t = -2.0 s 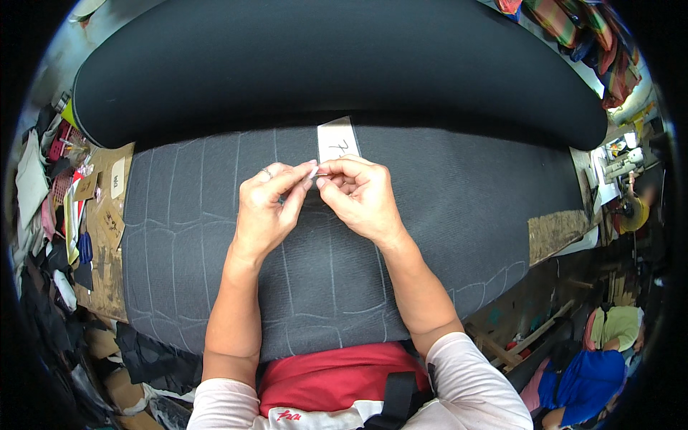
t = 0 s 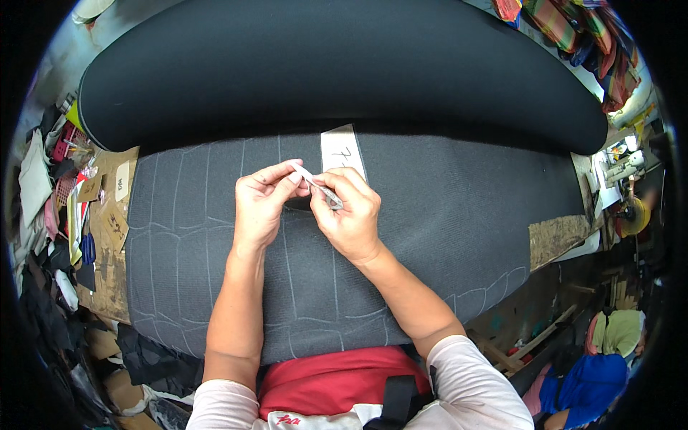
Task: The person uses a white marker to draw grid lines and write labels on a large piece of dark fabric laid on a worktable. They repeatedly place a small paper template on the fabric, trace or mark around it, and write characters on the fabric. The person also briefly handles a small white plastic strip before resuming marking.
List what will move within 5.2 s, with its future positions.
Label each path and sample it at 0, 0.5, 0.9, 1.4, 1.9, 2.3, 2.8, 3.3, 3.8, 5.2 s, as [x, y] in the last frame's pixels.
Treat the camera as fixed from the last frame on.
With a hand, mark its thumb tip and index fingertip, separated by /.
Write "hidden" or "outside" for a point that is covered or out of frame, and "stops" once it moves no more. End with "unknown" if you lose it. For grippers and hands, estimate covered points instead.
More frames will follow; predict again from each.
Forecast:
white peel-off marking pencil: [319, 187] [317, 188] [309, 181] [307, 182] [324, 202] [338, 205] [342, 202] [374, 197] [381, 172] [419, 181]
thin white paper strip: hidden hidden hidden hidden [301, 180] [305, 184] [314, 187] [325, 180] [332, 174] hidden
left hand: [296, 173]/[300, 161] [294, 177]/[289, 155] [300, 179]/[303, 174] [295, 178]/[301, 177] [290, 182]/[297, 179] [291, 188]/[295, 184] [293, 196]/[296, 189] [283, 192]/[287, 185] [281, 191]/[287, 185] [85, 188]/[76, 207]
right hand: [317, 188]/[318, 178] [316, 192]/[316, 182] [316, 192]/[315, 183] [314, 194]/[315, 183] [322, 176]/[309, 170] [317, 176]/[314, 175] [337, 179]/[334, 171] [374, 162]/[374, 156] [389, 159]/[390, 137] [409, 173]/[422, 169]

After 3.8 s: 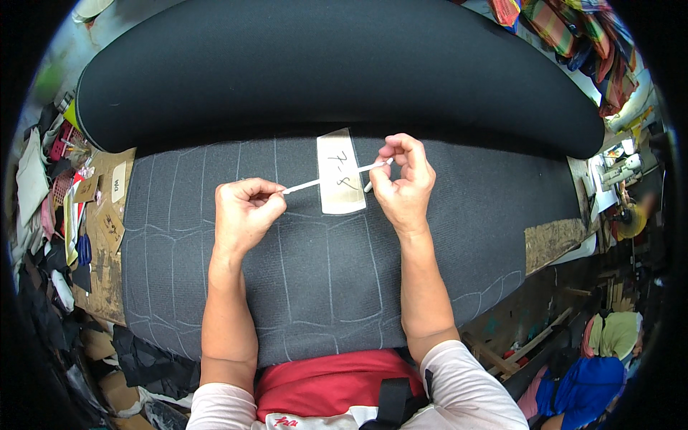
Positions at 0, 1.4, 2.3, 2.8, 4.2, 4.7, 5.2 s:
white peel-off marking pencil: [376, 176] [415, 185] [319, 187] [311, 180] [323, 158] [324, 159] [280, 234]
left hand: [276, 195]/[282, 189] [81, 188]/[73, 207] [286, 162]/[293, 138] [293, 166]/[294, 135] [319, 178]/[314, 151] [324, 172]/[326, 147] [299, 204]/[294, 163]
right hand: [385, 163]/[386, 141] [405, 177]/[417, 173] [304, 197]/[321, 178] [298, 181]/[313, 178] [321, 168]/[333, 160] [328, 166]/[332, 156] [310, 188]/[304, 165]

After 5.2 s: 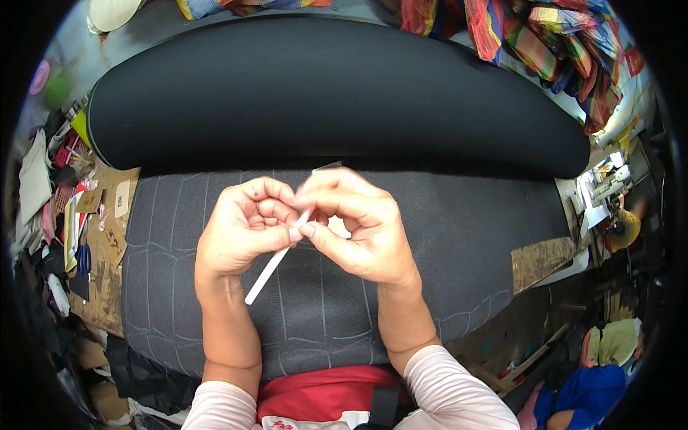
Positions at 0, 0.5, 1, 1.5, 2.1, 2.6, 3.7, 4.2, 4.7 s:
white peel-off marking pencil: [279, 256] [227, 206] [230, 204] [256, 236] [231, 205] [238, 206] [282, 215] [317, 181] [301, 187]
left hand: [297, 231]/[292, 195] [180, 162]/[210, 148] [190, 148]/[235, 127] [231, 147]/[254, 136] [191, 150]/[234, 127] [197, 152]/[241, 131] [265, 160]/[304, 167] [295, 187]/[294, 164] [282, 181]/[285, 163]
right hand: [306, 217]/[302, 198] [269, 220]/[268, 207] [262, 247]/[255, 237] [271, 251]/[274, 248] [258, 254]/[256, 246] [262, 247]/[256, 245] [280, 208]/[276, 192] [304, 189]/[311, 189] [295, 196]/[295, 189]

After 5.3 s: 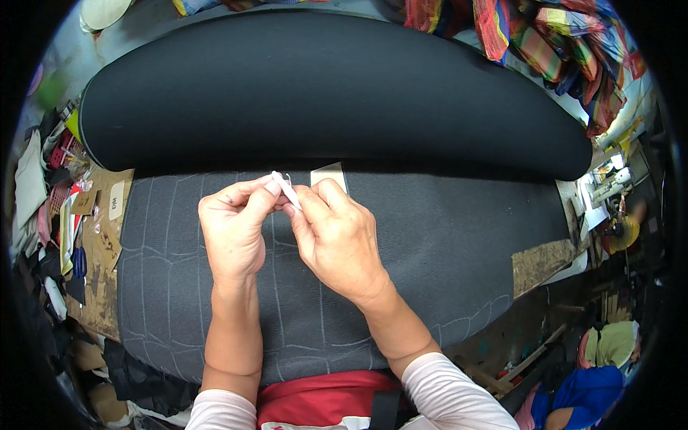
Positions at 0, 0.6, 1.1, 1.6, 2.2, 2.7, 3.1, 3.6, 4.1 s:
white peel-off marking pencil: [292, 196] [294, 193] [294, 197] [292, 198] [292, 192] [286, 200] [297, 197] [295, 185] [319, 215]
right hand: [290, 208]/[298, 195] [297, 203]/[302, 189] [292, 209]/[294, 201] [288, 206]/[290, 203] [296, 204]/[299, 188] [281, 206]/[284, 193] [287, 197]/[291, 186] [298, 186]/[285, 184] [318, 174]/[305, 174]

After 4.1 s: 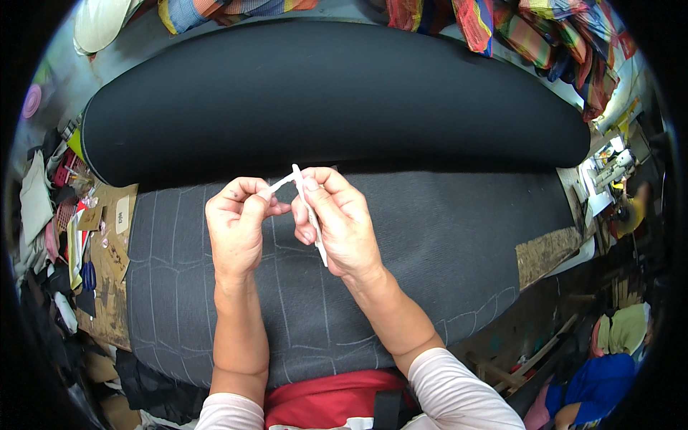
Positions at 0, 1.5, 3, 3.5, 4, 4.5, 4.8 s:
white peel-off marking pencil: [312, 216] [323, 211] [296, 225] [321, 176] [447, 181] [368, 196] [395, 215]
cardboard template marked 7-8: [314, 177] [314, 177] [314, 177] [314, 177] [314, 177] [329, 209] [366, 214]
thin white paper strip: [281, 184] [268, 179] [239, 203] [201, 193] hidden hidden hidden
left hand: [263, 190]/[272, 190] [229, 183]/[240, 186] [271, 187]/[276, 182] [231, 169]/[229, 170] [83, 206]/[72, 206] [87, 216]/[86, 215] [96, 216]/[89, 218]
right hand: [309, 177]/[297, 178] [318, 169]/[308, 172] [276, 203]/[276, 191] [318, 175]/[317, 150] [437, 174]/[424, 158] [333, 219]/[358, 198] [380, 221]/[380, 210]

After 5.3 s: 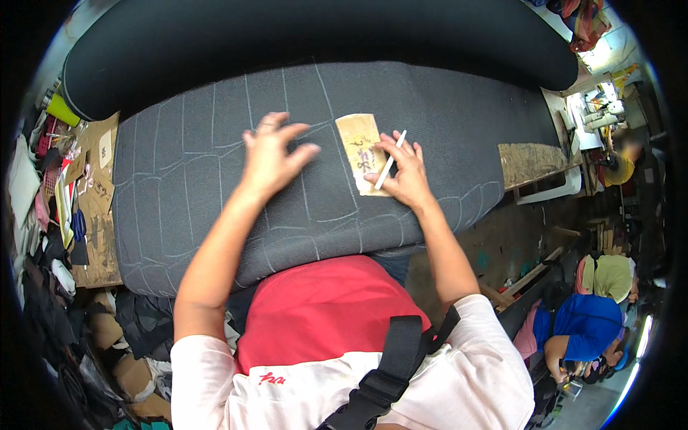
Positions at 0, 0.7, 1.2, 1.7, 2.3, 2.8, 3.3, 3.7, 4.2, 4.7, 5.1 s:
white peel-off marking pencil: [390, 160] [381, 124] [398, 119] [393, 218] [405, 112] [339, 60] [365, 72] [360, 121] [457, 136] [423, 163] [398, 126]
cardboard template marked 7-8: [364, 155] [363, 168] [363, 166] [353, 127] [342, 88] [343, 92] [342, 89] [340, 88] [440, 133] [399, 162] [401, 168]
left hand: [312, 153]/[301, 128] [360, 196]/[353, 149] [361, 194]/[353, 148] unknown
right hand: [367, 180]/[377, 148] [365, 120]/[365, 120] [385, 116]/[383, 119] [379, 216]/[377, 213] [392, 107]/[391, 106] [326, 59]/[330, 61] [356, 66]/[358, 69] [348, 116]/[347, 120] [464, 127]/[444, 123] [407, 167]/[410, 151] [385, 126]/[384, 124]

